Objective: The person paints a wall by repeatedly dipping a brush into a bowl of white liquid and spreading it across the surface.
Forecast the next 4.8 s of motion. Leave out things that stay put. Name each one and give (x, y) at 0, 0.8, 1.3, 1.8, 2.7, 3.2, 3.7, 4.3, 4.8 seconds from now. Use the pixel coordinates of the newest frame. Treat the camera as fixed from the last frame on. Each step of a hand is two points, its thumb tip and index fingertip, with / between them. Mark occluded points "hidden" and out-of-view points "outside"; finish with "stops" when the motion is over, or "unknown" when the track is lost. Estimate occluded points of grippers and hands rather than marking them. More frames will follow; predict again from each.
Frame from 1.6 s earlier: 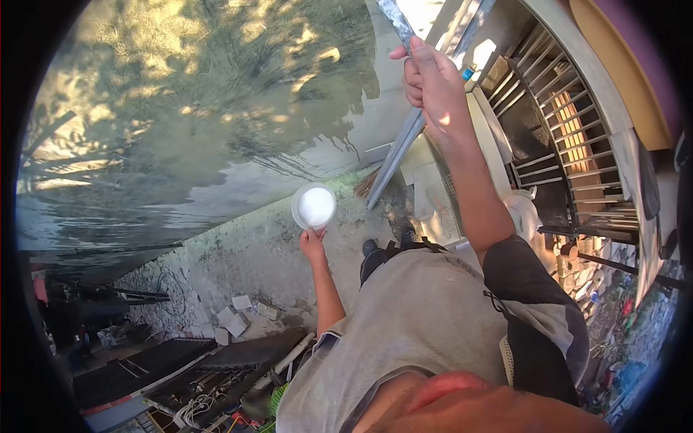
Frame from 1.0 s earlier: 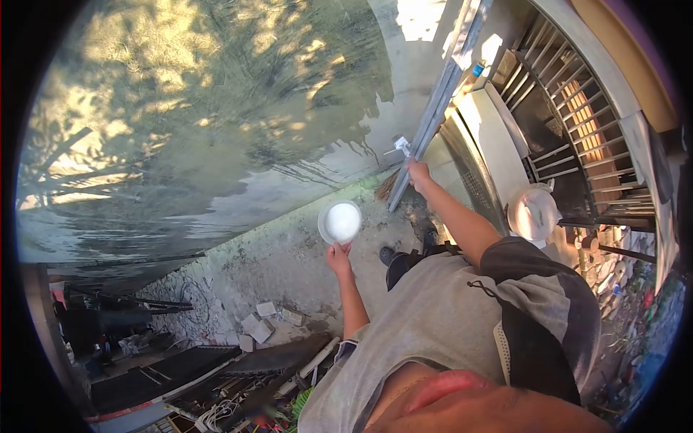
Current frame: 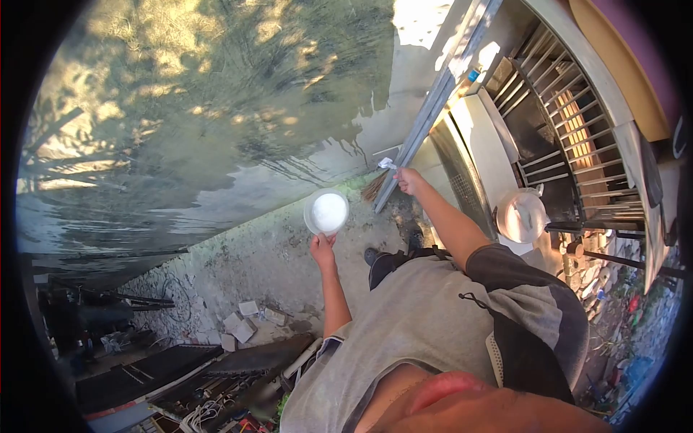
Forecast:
clear plastic bowl: (326, 211) (296, 222) (285, 225) (290, 216) (278, 235) (270, 246) (271, 248) (270, 244) (282, 224)
paintbrush: (389, 165) (358, 95) (358, 142) (360, 90) (310, 137) (331, 173) (313, 140) (318, 154) (301, 191)
left hand: (321, 234)/(327, 239) (289, 242)/(294, 247) (279, 245)/(284, 250) (283, 236)/(287, 242) (274, 255)/(278, 258) (266, 266)/(271, 270) (268, 267)/(272, 270) (265, 263)/(269, 267) (275, 243)/(279, 248)
right hand: (396, 161)/(393, 171) (369, 134)/(359, 138) (365, 160)/(360, 169) (365, 138)/(355, 145) (321, 179)/(316, 191) (336, 185)/(336, 197) (328, 172)/(328, 186) (330, 182)/(330, 195) (341, 203)/(348, 199)

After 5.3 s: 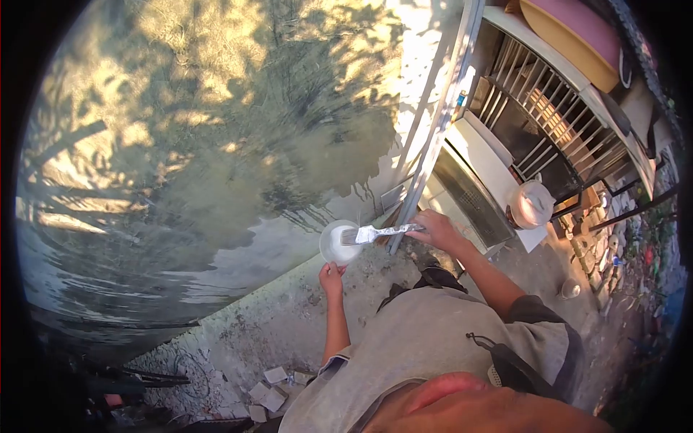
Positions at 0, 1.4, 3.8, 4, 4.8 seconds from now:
paintbrush: (377, 232) (374, 192) hidden hidden hidden
right hand: (411, 235)/(416, 224) (417, 187)/(421, 177) unknown

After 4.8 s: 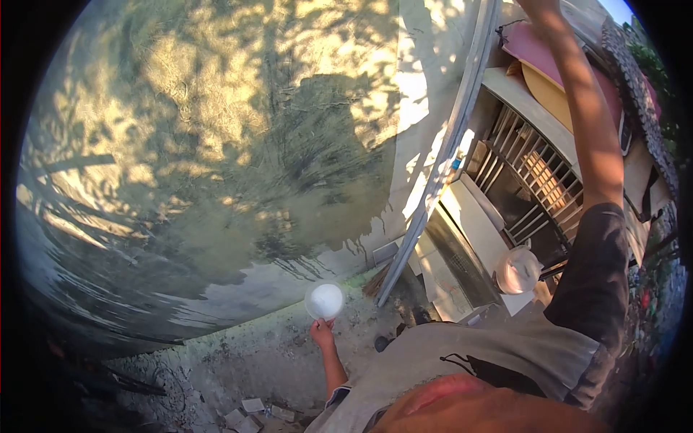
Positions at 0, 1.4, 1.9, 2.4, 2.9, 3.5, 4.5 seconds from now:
clear plastic bowl: (324, 301) (343, 292) (342, 298) (351, 299) (347, 307) (351, 301) (355, 294)
paintbrush: hidden (422, 135) (503, 92) (414, 183) (494, 115) (418, 196) (439, 147)
left hand: (320, 319)/(325, 319) (338, 311)/(344, 313) (339, 317)/(344, 317) (347, 318)/(353, 321) (345, 327)/(350, 325) (348, 322)/(354, 324) (353, 314)/(359, 315)
right hand: outside (450, 174)/(443, 155) (502, 91)/(503, 75) (437, 211)/(435, 199) (492, 113)/(491, 98) (441, 215)/(436, 203) (457, 182)/(454, 168)

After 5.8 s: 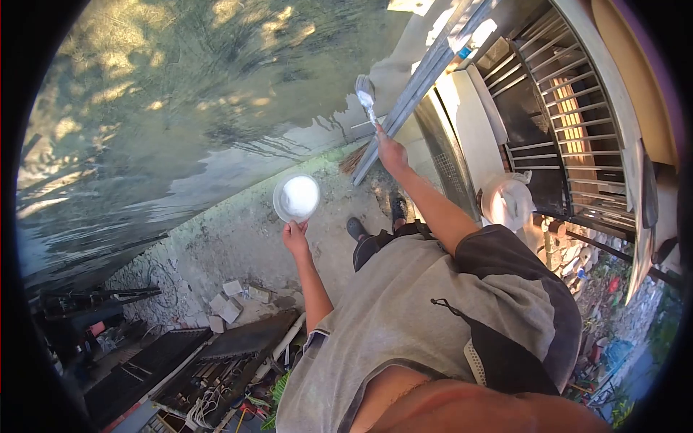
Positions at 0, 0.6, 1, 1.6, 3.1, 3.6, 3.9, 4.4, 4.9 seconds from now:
clear plastic bowl: (297, 198) (293, 210) (297, 205) (295, 209) (291, 221) (268, 220) (253, 229) stops
paintbrush: (368, 105) (417, 37) (440, 33) (366, 111) (376, 117) (371, 109) (361, 108) (276, 167) (366, 122)
left hand: (291, 222)/(298, 223) (291, 233)/(298, 230) (295, 228)/(301, 224) (294, 232)/(300, 229) (290, 245)/(296, 240) (265, 243)/(271, 239) (251, 250)/(257, 252) stops
right hand: (378, 141)/(380, 127) (429, 84)/(436, 65) (436, 75)/(448, 56) (380, 135)/(379, 125) (381, 135)/(377, 138) (363, 127)/(362, 134) (351, 127)/(350, 128) (299, 178)/(302, 177) (371, 134)/(371, 146)

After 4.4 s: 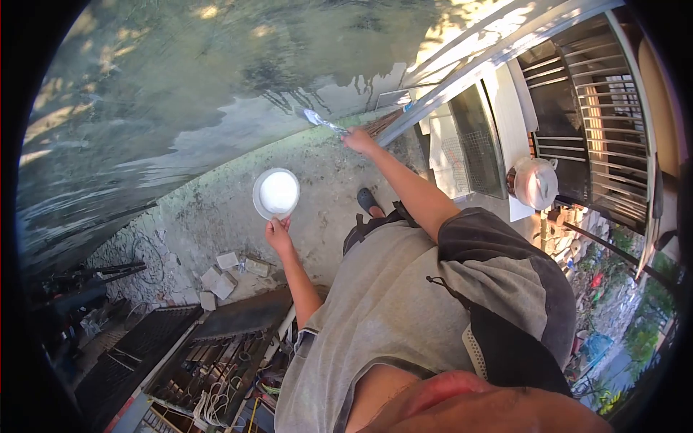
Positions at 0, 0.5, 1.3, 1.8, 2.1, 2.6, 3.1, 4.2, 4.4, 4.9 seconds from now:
clear plastic bowl: (276, 195) (282, 192) (298, 181) (298, 181) (297, 179) (301, 176) (318, 154) (339, 152) stops
paintbrush: (318, 120) (422, 88) (387, 78) (361, 93) (398, 81) (357, 104) (372, 128) (387, 170) (389, 167) (396, 168)
left hand: (273, 218)/(280, 216) (279, 216)/(286, 214) (293, 205)/(301, 205) (293, 204)/(300, 202) (292, 203)/(299, 208) (295, 200)/(302, 200) (307, 176)/(315, 178) (322, 172)/(328, 171) stops
right hand: (346, 135)/(347, 135) (426, 101)/(425, 112) (399, 100)/(405, 103) (373, 119)/(379, 120) (403, 101)/(407, 107) (376, 125)/(382, 126) (411, 147)/(418, 143) (413, 185)/(426, 177) (415, 181)/(428, 173) (423, 178)/(436, 168)

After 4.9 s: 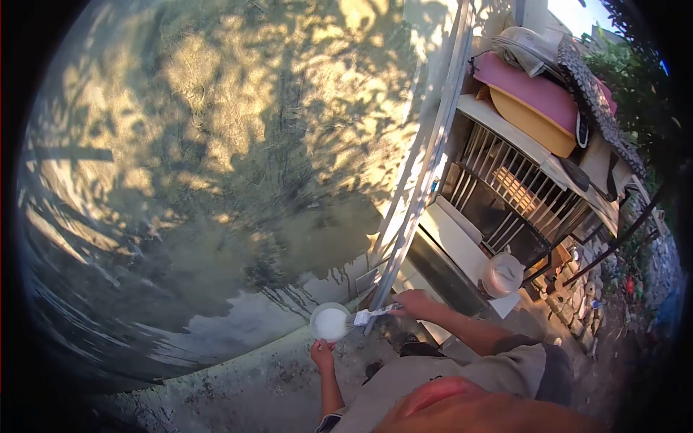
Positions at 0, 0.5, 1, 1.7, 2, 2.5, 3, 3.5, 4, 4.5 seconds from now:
clear plastic bowl: (330, 323) (323, 327) (310, 338) (324, 325) (326, 314) (329, 321) (323, 316) (326, 322) (323, 317) (329, 326)
paintbrush: (370, 314) (378, 297) (467, 41) (421, 127) (418, 164) (477, 59) (425, 118) (433, 82) (440, 45) hidden
left hand: (322, 339)/(325, 338) (317, 344)/(322, 345) (308, 356)/(312, 355) (320, 343)/(326, 343) (320, 332)/(325, 332) (325, 339)/(330, 339) (318, 335)/(324, 337) (321, 341)/(327, 342) (320, 335)/(326, 337) (326, 344)/(332, 346)
right hand: (392, 312)/(399, 303) (401, 294)/(409, 287) (498, 71)/(496, 77) (448, 143)/(447, 138) (441, 165)/(439, 160) (480, 68)/(483, 63) (451, 127)/(448, 118) (484, 29)/(481, 20) (471, 43)/(462, 34) outside

